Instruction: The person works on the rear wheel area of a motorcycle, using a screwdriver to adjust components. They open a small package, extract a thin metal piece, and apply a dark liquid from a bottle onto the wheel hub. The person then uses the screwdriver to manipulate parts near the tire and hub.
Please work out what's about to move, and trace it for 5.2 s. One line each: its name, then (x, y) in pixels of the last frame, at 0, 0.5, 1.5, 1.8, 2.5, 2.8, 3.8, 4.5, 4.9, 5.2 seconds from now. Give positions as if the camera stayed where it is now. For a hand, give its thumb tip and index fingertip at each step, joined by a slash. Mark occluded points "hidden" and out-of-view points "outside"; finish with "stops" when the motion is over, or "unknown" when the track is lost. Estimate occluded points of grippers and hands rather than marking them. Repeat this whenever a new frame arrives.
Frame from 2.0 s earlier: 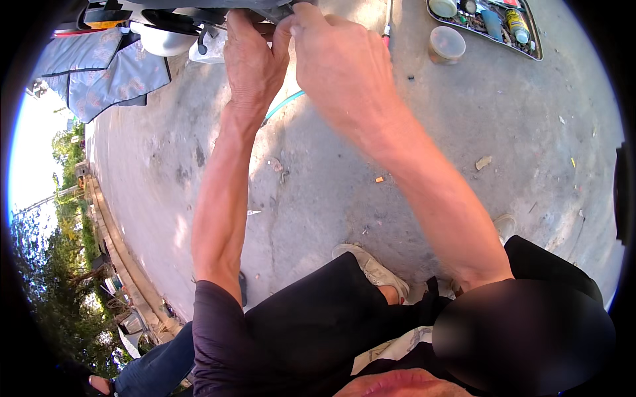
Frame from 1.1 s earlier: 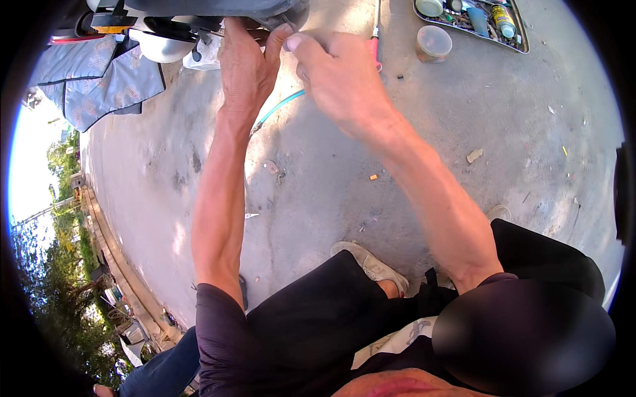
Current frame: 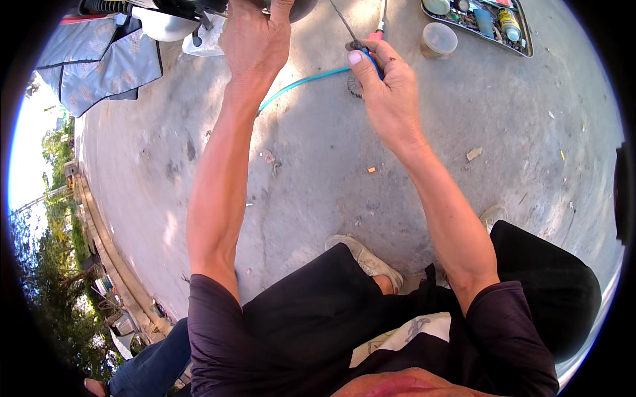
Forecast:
large blue-handled tire reamer: (364, 54) (344, 51) (330, 23) (307, 5) (302, 4) (310, 12) (342, 41) stops
metal tray of tools: (478, 17) (478, 17) (478, 17) (478, 17) (478, 17) (478, 17) (498, 19) (514, 96) (515, 90) (515, 90)
white and red cardboard box: outside outside outside outside outside outside (511, 13) (531, 96) (530, 92) (534, 98)
left hand: outside (296, 19)/outside (281, 26)/(260, 16) (287, 13)/outside (292, 10)/(259, 3) (285, 26)/(262, 11) (358, 158)/(373, 143) (573, 251)/(592, 233) (442, 149)/(462, 133) (425, 105)/(443, 118)
right hand: (352, 54)/(351, 53) (327, 50)/(330, 41) (347, 10)/(339, 46) (299, 15)/(295, 30) (302, 16)/(298, 29) (319, 12)/(329, 18) (498, 64)/(495, 57) (538, 121)/(538, 110) (530, 100)/(532, 84) (446, 155)/(453, 94)

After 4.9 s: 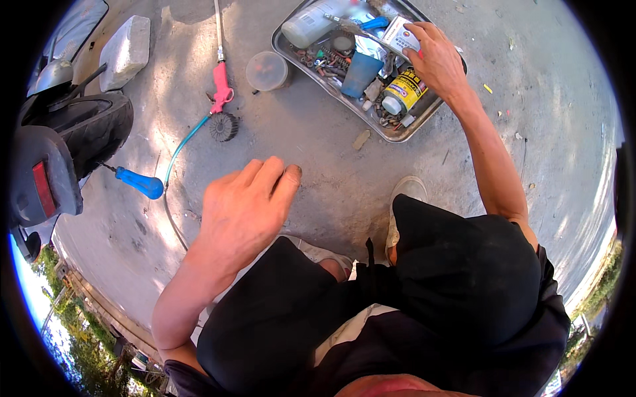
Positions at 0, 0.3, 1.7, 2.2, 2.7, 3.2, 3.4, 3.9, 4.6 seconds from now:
white and red cardboard box: (407, 38) (409, 46) (409, 46) (408, 41) (410, 43) (413, 59) (356, 106) (332, 118) (331, 134)
left hand: (271, 201)/(289, 171) (266, 136)/(303, 126) (287, 175)/(316, 155) (293, 169)/(316, 156) (317, 173)/(317, 166) (326, 163)/(319, 137) (339, 153)/(338, 124) (330, 161)/(324, 155) (309, 167)/(317, 156)
right hand: (413, 46)/(409, 26) (297, 185)/(267, 131) (370, 104)/(350, 71) (425, 58)/(430, 29) (422, 57)/(428, 29) (424, 57)/(409, 48) (370, 105)/(355, 90) (379, 55)/(310, 77) (374, 69)/(303, 86)

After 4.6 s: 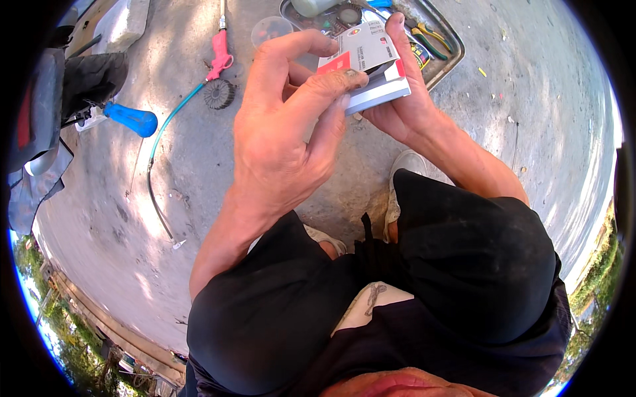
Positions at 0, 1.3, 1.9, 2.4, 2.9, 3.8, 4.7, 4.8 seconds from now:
white and red cardboard box: (364, 66) (359, 67) (364, 63) (375, 62) (383, 77) (385, 86) (366, 73) (365, 74)
plastic packet of tire plug strips: hidden (338, 70) (337, 65) (349, 63) (373, 33) (374, 41) (338, 75) (337, 75)
left hand: (337, 98)/(350, 82) (342, 91)/(331, 70) (330, 82)/(323, 67) (329, 75)/(330, 62) (306, 67)/(315, 55) (262, 126)/(299, 121) (287, 106)/(283, 94) (288, 99)/(282, 85)
right hand: (401, 20)/(326, 33) (351, 87)/(350, 31) (365, 79)/(355, 23) (359, 78)/(344, 41) (372, 43)/(370, 21) (375, 48)/(371, 29) (348, 87)/(346, 62) (349, 84)/(348, 60)

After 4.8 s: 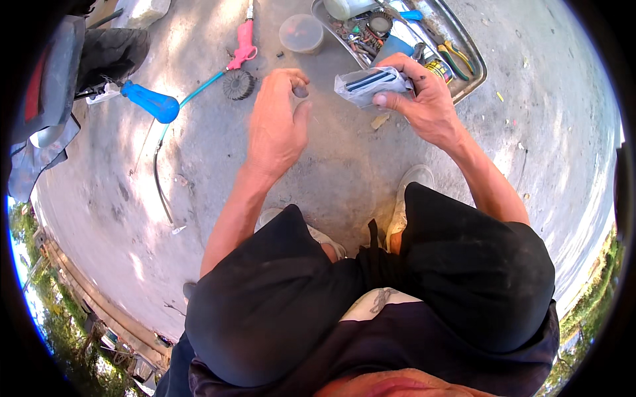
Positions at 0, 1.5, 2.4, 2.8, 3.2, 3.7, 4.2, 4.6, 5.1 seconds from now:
white and red cardboard box: (396, 87) (391, 109) (397, 113) (395, 119) (394, 123) hidden hidden hidden (444, 53)
plastic packet of tire plug strips: (366, 83) (364, 112) (362, 121) (373, 126) (372, 131) (379, 123) (375, 132) (387, 120) (412, 32)
thin dark tire plug strip: hidden hidden hidden (359, 123) (355, 130) (362, 137) (366, 135) (378, 141) (331, 127)
left hand: (313, 99)/(309, 84) (335, 116)/(339, 99) (345, 122)/(352, 117) (354, 136)/(349, 128) (352, 143)/(346, 137) (354, 150)/(352, 143) (365, 148)/(356, 147) (373, 155)/(360, 154) (335, 141)/(333, 145)
right hand: (377, 95)/(378, 70) (366, 122)/(359, 95) (372, 130)/(364, 107) (370, 139)/(366, 118) (366, 144)/(364, 123) (375, 133)/(382, 118) (372, 135)/(387, 125) (388, 121)/(402, 111) (425, 31)/(430, 27)

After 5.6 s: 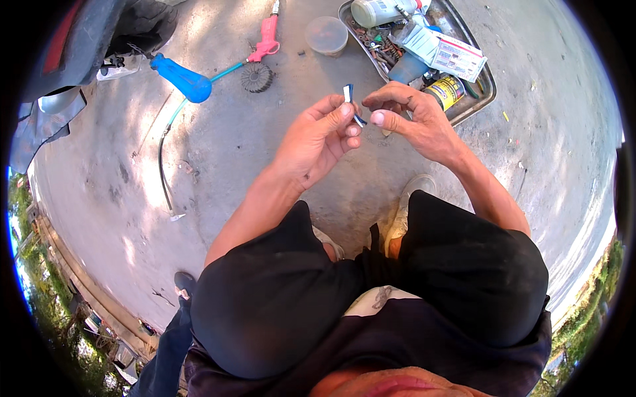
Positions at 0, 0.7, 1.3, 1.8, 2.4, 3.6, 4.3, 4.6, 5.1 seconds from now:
white and red cardboard box: (458, 59) (458, 59) (458, 59) (458, 59) (458, 59) (464, 40) (463, 74) stops
plastic packet of tire plug strips: (418, 42) (418, 42) (418, 42) (418, 42) (418, 42) (437, 33) (422, 81) stops
thin dark tire plug strip: (353, 105) (369, 98) (369, 117) (361, 126) (369, 128) (338, 147) (346, 143) (344, 142) (328, 113)
small blue-handled plug insertion needle: (433, 29) (433, 29) (433, 29) (433, 29) (433, 29) (433, 29) (433, 29) (416, 28) (430, 107)
left hand: (345, 104)/(352, 103) (358, 116)/(351, 101) (362, 128)/(362, 116) (342, 116)/(343, 113) (304, 120)/(317, 105) (340, 151)/(339, 140) (349, 147)/(349, 136) (348, 146)/(350, 130) (321, 95)/(331, 86)
right hand: (375, 113)/(370, 101) (379, 117)/(374, 116) (378, 135)/(372, 132) (382, 140)/(377, 139) (387, 137)/(382, 137) (453, 48)/(460, 24) (425, 68)/(424, 51) (424, 35)/(413, 22) (422, 91)/(407, 103)

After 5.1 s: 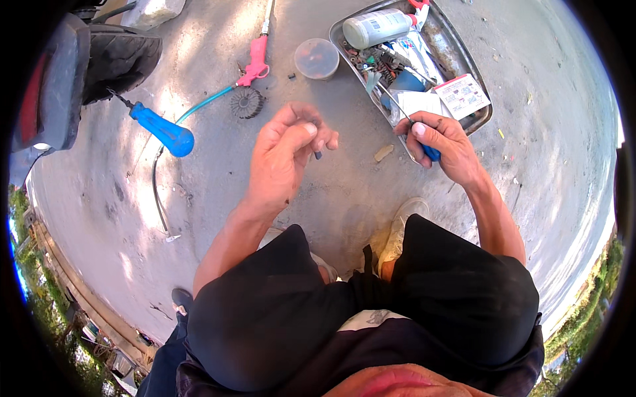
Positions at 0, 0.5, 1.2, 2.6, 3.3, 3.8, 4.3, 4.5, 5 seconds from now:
thin dark tire plug strip: (317, 151) hidden hidden hidden (368, 171) (362, 173) (344, 175) (324, 157) (309, 154)
small blue-handled plug insertion needle: (422, 142) (387, 177) (417, 141) (394, 145) (398, 156) (394, 159) (380, 176) (374, 198) (372, 208)
small translucent green cap: (372, 78) (326, 128) hidden hidden hidden hidden hidden hidden hidden
left hand: (310, 132)/(320, 122) (329, 149)/(317, 137) (319, 192)/(317, 198) (356, 190)/(346, 147) (331, 158)/(329, 140) (337, 160)/(338, 146) (344, 167)/(342, 158) (324, 152)/(325, 142) (314, 144)/(316, 136)
right hand: (414, 123)/(399, 134) (381, 169)/(376, 170) (415, 133)/(416, 120) (377, 141)/(382, 129) (381, 151)/(379, 152) (376, 152)/(374, 152) (367, 156)/(356, 156) (368, 162)/(350, 175) (360, 179)/(345, 179)

